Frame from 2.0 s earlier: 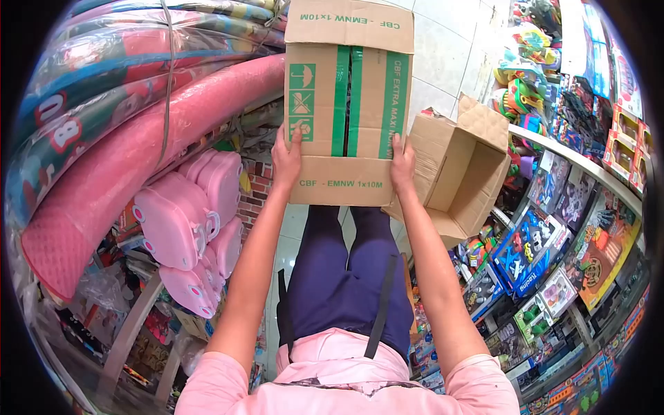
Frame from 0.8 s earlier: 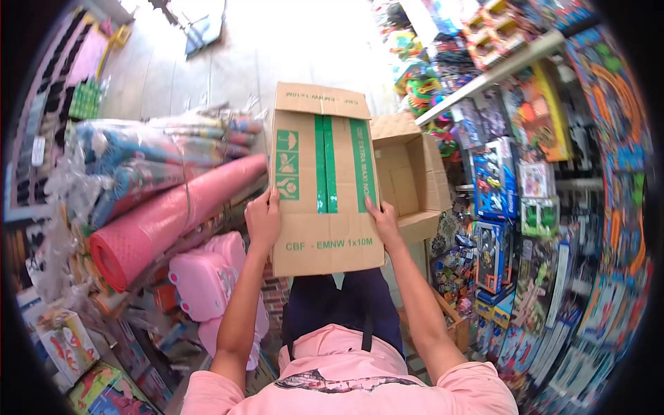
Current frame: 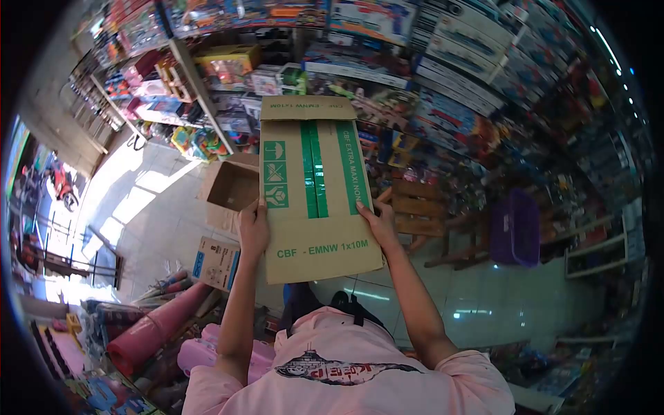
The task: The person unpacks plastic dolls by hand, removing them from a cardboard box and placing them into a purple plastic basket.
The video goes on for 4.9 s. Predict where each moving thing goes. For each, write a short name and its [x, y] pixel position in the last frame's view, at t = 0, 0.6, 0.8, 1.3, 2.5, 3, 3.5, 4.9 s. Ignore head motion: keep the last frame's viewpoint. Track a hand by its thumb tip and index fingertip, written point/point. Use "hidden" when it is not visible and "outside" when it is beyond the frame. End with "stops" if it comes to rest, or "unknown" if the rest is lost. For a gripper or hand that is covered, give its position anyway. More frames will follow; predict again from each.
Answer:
cardboard box with green tape: [314, 182] [431, 195] [431, 192] [448, 189] [452, 192] [441, 206] [452, 214] [449, 171]
left hand: [263, 201]/[265, 206] [394, 199]/[390, 190] [400, 189]/[396, 172] [433, 193]/[446, 188] [441, 117]/[440, 123] [416, 142]/[407, 140] [419, 146]/[414, 141] [414, 135]/[415, 117]
right hand: [360, 205]/[360, 204] [459, 223]/[455, 220] [461, 221]/[456, 221] [456, 223]/[475, 222] [487, 205]/[492, 211] [493, 206]/[491, 219] [507, 223]/[496, 223] [484, 178]/[495, 173]

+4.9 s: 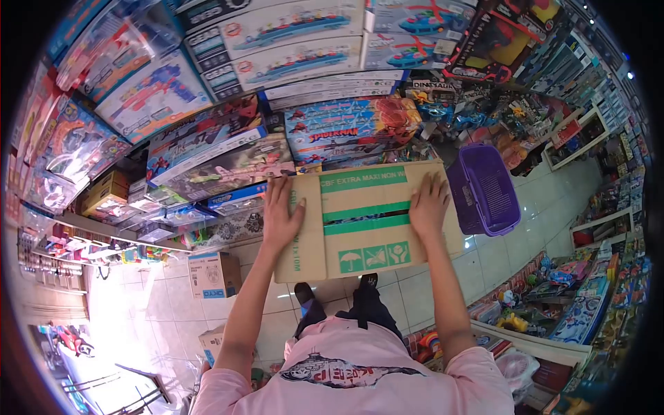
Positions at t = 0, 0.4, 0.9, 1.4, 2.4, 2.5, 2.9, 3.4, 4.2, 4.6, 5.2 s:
cardboard box with green tape: [363, 219] [349, 225] [316, 233] [333, 229] [366, 230] [371, 229] [402, 232] [405, 230] [390, 227] [389, 242] [366, 277]
left hand: [297, 202]/[287, 178] [290, 239]/[277, 211] [232, 257]/[233, 232] [259, 265]/[253, 243] [413, 270]/[419, 251] [427, 267]/[431, 246] [474, 265]/[486, 238] [464, 258]/[474, 239] [342, 239]/[329, 221] [321, 259]/[316, 243] [321, 331]/[317, 334]
right hand: [416, 192]/[428, 176] [304, 241]/[318, 215] [254, 258]/[259, 232] [268, 246]/[268, 228] [456, 258]/[460, 242] [457, 262]/[459, 245] [481, 245]/[473, 237] [478, 255]/[498, 237] [443, 226]/[452, 204] [453, 225]/[461, 208] [467, 288]/[473, 283]

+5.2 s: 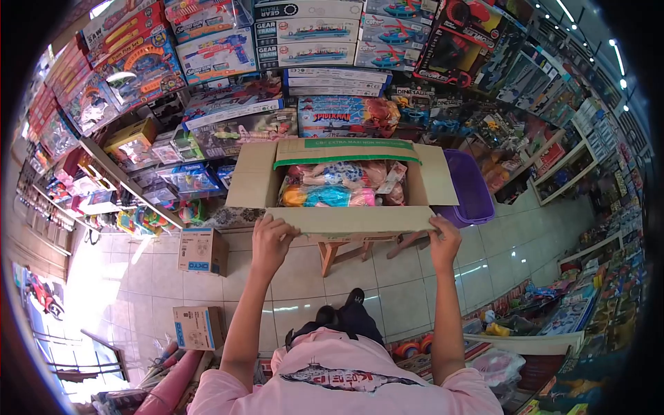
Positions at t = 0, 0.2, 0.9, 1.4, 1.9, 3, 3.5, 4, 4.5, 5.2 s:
cardboard box with green tape: [340, 190] [344, 194] [346, 190] [347, 203] [348, 199] [349, 195] [349, 192] stops
bagged doll in blue-and-white floral dress: [340, 173] [340, 173] [340, 173] [340, 173] [340, 173] [340, 173] [340, 173] [349, 157] [354, 135] [287, 179]
left hand: [296, 234]/[292, 234] [298, 255]/[295, 248] [297, 220]/[293, 214] [304, 243]/[298, 233] [302, 162]/[294, 140] [295, 146]/[296, 143] [300, 139]/[297, 135] [324, 166]/[317, 154] [299, 151]/[294, 146] [291, 190]/[285, 185]
right hand: [431, 228]/[435, 221] [420, 256]/[420, 238] [398, 222]/[401, 210] [405, 237]/[408, 229] [404, 159]/[412, 141] [389, 143]/[399, 139] [382, 135]/[388, 127] [367, 155]/[367, 140] [372, 136]/[373, 136] [331, 194]/[336, 172]

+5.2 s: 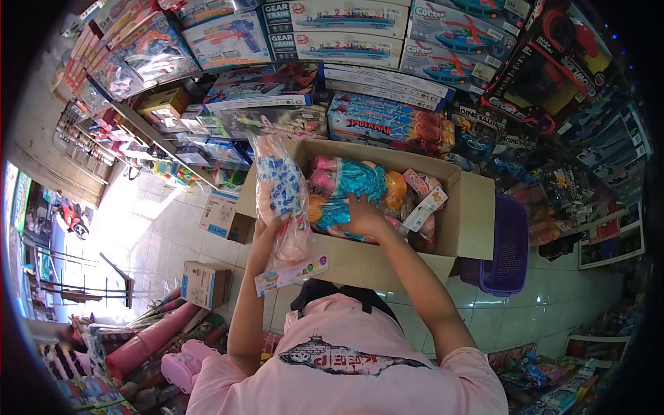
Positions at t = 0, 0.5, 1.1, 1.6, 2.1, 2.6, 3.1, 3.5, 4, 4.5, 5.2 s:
bagged doll in blue-and-white floral dress: [283, 202] [272, 236] [312, 247] [400, 265] [431, 236] [457, 209] [452, 209] [461, 222] [499, 227] [492, 245] [494, 242]
bagged blonde doll in teal outfit: [338, 216] [339, 215] [443, 275] [484, 320] [503, 315] [508, 268] [478, 253] [463, 251] [485, 244] [478, 236] [479, 241]
left hand: [282, 219]/[281, 207] [263, 264]/[264, 250] [300, 285]/[302, 271] [398, 303]/[394, 273] unknown
right hand: [335, 226]/[353, 198] [343, 230]/[347, 210] [450, 302]/[450, 285] [497, 344]/[495, 326] [522, 328]/[518, 318] [530, 267]/[526, 264] [494, 245]/[488, 246] [479, 242]/[477, 243] [508, 234]/[501, 235] [500, 251]/[513, 242] [490, 265]/[494, 245]

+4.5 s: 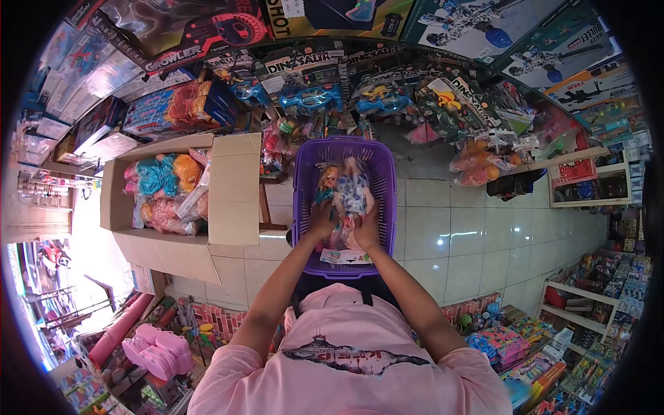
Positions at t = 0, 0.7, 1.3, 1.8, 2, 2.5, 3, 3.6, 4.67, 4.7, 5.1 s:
bagged blonde doll in teal outfit: [325, 194] [329, 199] [326, 209] stops
bagged blonde doll in teal outfit: [160, 175] [160, 175] [160, 175] [160, 175] [160, 175] [160, 175] [160, 175] [160, 175] [160, 175] [160, 174] [124, 163]
left hand: [340, 213]/[331, 200] [333, 229]/[335, 206] [282, 223]/[278, 217] [273, 313]/[275, 316] [259, 315]/[263, 317] [240, 321]/[244, 322] [206, 302]/[210, 303] [158, 265]/[160, 266] [126, 199]/[131, 188] [125, 201]/[130, 188] [107, 203]/[108, 180]
right hand: [354, 213]/[378, 198] [352, 228]/[354, 203] [408, 201]/[413, 193] [372, 275]/[378, 277] [356, 278]/[363, 280] [309, 277]/[314, 277] [304, 279]/[310, 283] [277, 258]/[279, 263] [135, 198]/[130, 183] [135, 198]/[130, 182] [88, 183]/[93, 169]

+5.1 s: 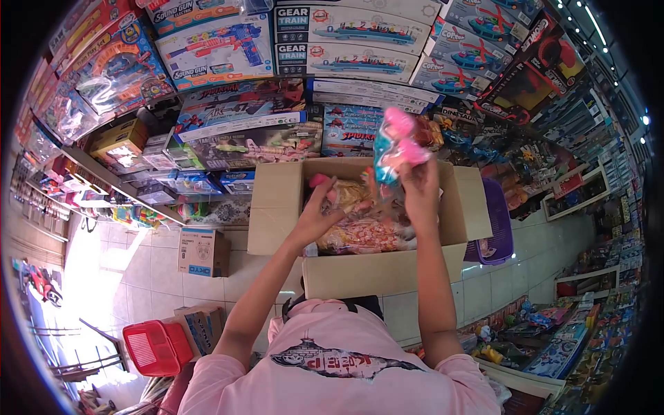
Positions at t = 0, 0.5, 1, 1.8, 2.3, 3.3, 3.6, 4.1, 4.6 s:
bagged blonde doll in teal outfit: [392, 164] [303, 195] [277, 205] [312, 198] [412, 241] hidden hidden hidden hidden
bagged blonde doll in gold outfit: [351, 193] [351, 193] [348, 193] [476, 219] [506, 305] [530, 275] [516, 244] [479, 220] [471, 222]
left hand: [345, 208]/[334, 181] [296, 231]/[285, 190] [273, 238]/[259, 205] [285, 218]/[302, 207] [414, 262]/[425, 248] unknown
right hand: [404, 165]/[411, 151] [349, 153]/[341, 152] [356, 202]/[357, 176] [502, 235]/[494, 219] [526, 324]/[521, 305] [550, 283]/[539, 267] [523, 245]/[518, 240] [475, 225]/[480, 208] [472, 232]/[473, 214]

